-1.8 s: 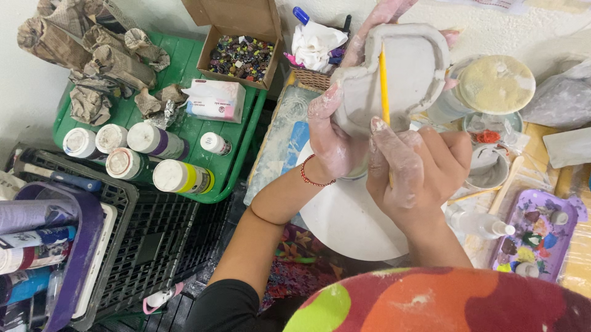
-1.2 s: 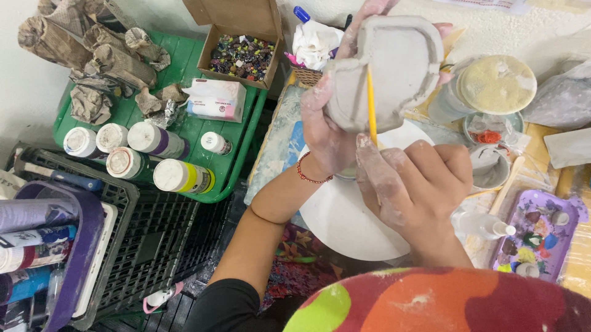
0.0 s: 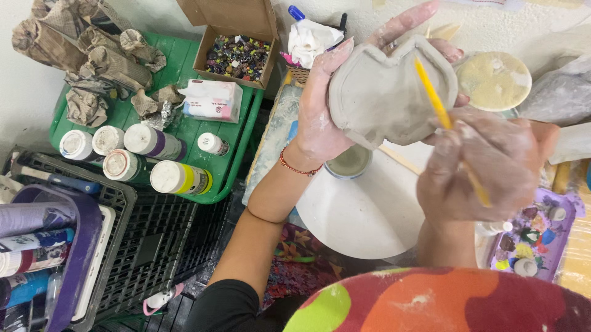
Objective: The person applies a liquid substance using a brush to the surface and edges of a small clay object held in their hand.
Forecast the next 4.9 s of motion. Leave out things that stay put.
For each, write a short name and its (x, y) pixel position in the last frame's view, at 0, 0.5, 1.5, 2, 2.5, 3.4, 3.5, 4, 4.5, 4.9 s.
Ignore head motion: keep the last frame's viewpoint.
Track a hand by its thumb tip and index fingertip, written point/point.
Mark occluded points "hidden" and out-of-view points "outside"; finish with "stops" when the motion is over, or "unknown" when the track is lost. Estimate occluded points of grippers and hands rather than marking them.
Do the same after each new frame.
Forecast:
yellow paintbrush: (449, 127) (410, 128) (433, 125) (430, 132) (432, 141) (421, 132) (411, 145) (421, 143) (434, 132) (436, 133)
left hand: (345, 42)/(421, 21) (349, 43)/(421, 30) (345, 44)/(423, 33) stops
right hand: (452, 130)/(461, 123) (400, 133)/(414, 141) (423, 139)/(436, 142) (426, 144)/(439, 146) (430, 156)/(441, 152) (416, 142)/(424, 145) (410, 151)/(418, 156) (416, 150)/(426, 153) (427, 144)/(438, 145) (431, 144)/(442, 145)

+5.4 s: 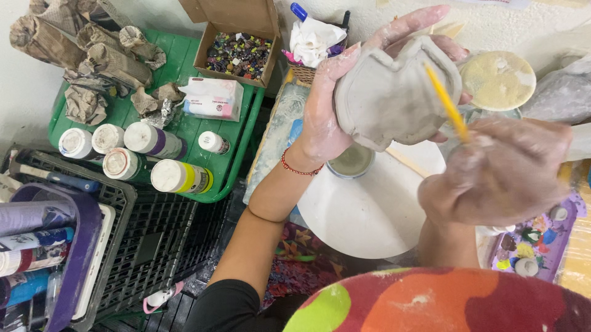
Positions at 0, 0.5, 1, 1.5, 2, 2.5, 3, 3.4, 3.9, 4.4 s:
gray clay dish: (397, 94) (404, 110) (409, 113) (408, 110) (406, 110) (406, 107) (398, 107) (398, 106) (398, 104) (394, 98)
yellow paintbrush: (464, 138) (531, 108) (524, 110) (536, 114) (517, 116) (538, 117) (518, 106) (514, 108) (519, 113) (496, 122)
left hand: (349, 51)/(430, 28) (376, 72)/(441, 67) (388, 87)/(440, 73) (389, 80)/(441, 69) (389, 80)/(440, 69) (381, 73)/(436, 62) (367, 56)/(434, 64) (369, 56)/(435, 59) (367, 53)/(432, 55) (355, 50)/(430, 47)
right hand: (474, 142)/(473, 139) (549, 119)/(530, 108) (555, 124)/(532, 113) (563, 133)/(534, 121) (546, 121)/(521, 112) (556, 117)/(539, 113) (548, 108)/(546, 108) (530, 114)/(539, 116) (529, 128)/(536, 127) (502, 120)/(532, 119)

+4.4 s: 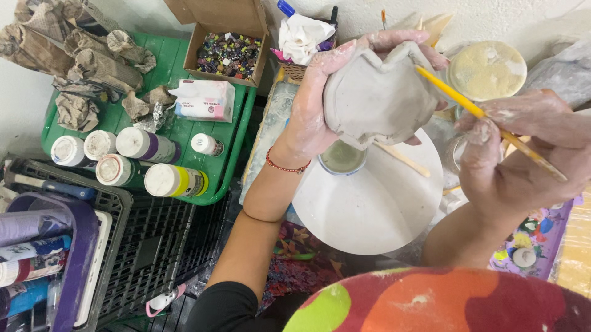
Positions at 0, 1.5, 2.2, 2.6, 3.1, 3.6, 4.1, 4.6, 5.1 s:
gray clay dish: (380, 96) (385, 91) (384, 90) (380, 88) (378, 87) (377, 83) (354, 71) (349, 56) (347, 63)
yellow paintbrush: (484, 117) (462, 112) (456, 110) (456, 113) (452, 117) (461, 103) (414, 184) (383, 147) (476, 95)
left hand: (338, 49)/(415, 43) (341, 43)/(408, 47) (339, 46)/(406, 46) (332, 44)/(403, 41) (332, 44)/(404, 36) (334, 45)/(394, 34) (313, 35)/(368, 16) (304, 35)/outside (297, 48)/(355, 13)
right hand: (490, 115)/(520, 112) (459, 111)/(506, 113) (454, 105)/(484, 116) (455, 111)/(490, 119) (452, 110)/(480, 116) (467, 109)/(493, 119) (406, 193)/(422, 183) (366, 149)/(377, 146) (502, 110)/(522, 104)

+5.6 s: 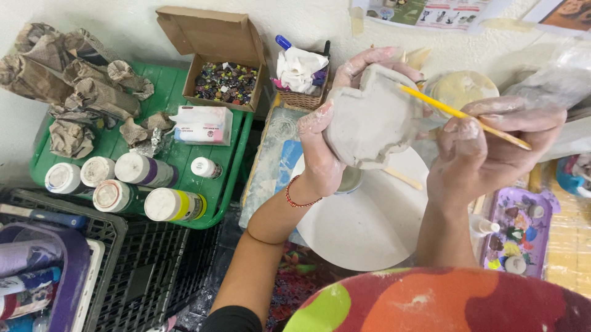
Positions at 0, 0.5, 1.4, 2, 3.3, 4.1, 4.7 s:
yellow paintbrush: (464, 116) (446, 107) (444, 116) (455, 131) (452, 130) (450, 120) (459, 120)
right hand: (481, 115)/(508, 117) (455, 110)/(486, 118) (449, 120)/(489, 124) (463, 132)/(496, 148) (457, 129)/(493, 141) (460, 123)/(497, 131) (470, 119)/(504, 127)

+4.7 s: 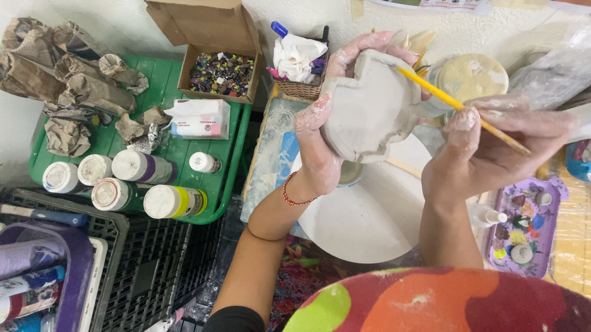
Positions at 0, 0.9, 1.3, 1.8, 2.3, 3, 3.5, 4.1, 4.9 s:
yellow paintbrush: (462, 109) (456, 110) (462, 114) (477, 116) (454, 108) (447, 112) (446, 105) (462, 111) (473, 117)
right hand: (474, 107)/(509, 115) (465, 107)/(504, 117) (470, 113)/(505, 126) (490, 111)/(527, 122) (463, 109)/(498, 122) (455, 116)/(490, 126) (454, 110)/(493, 116) (463, 109)/(505, 115) (492, 114)/(530, 117)

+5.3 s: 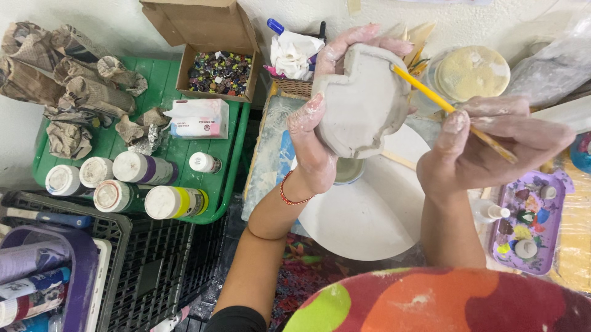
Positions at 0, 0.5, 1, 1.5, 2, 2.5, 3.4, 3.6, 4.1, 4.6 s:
gray clay dish: (361, 101) (355, 98) (354, 99) (349, 96) (352, 97) (348, 96) (353, 100) (349, 99) (353, 100) (356, 102)
yellow paintbrush: (452, 111) (472, 112) (446, 104) (438, 115) (441, 109) (448, 111) (473, 86) (496, 89) (474, 69) (479, 75)
left hand: (315, 100)/(367, 41) (314, 104)/(359, 37) (313, 104)/(358, 39) (311, 98)/(354, 35) (311, 102)/(354, 44) (308, 96)/(348, 37) (307, 97)/(357, 38) (303, 99)/(355, 40) (305, 98)/(361, 37) (310, 100)/(364, 40)
right hand: (467, 109)/(501, 122) (484, 111)/(519, 117) (448, 107)/(490, 107) (435, 118)/(475, 123) (437, 112)/(477, 111) (447, 104)/(486, 109) (490, 84)/(522, 82) (517, 85)/(533, 88) (498, 76)/(492, 82) (496, 72)/(499, 76)

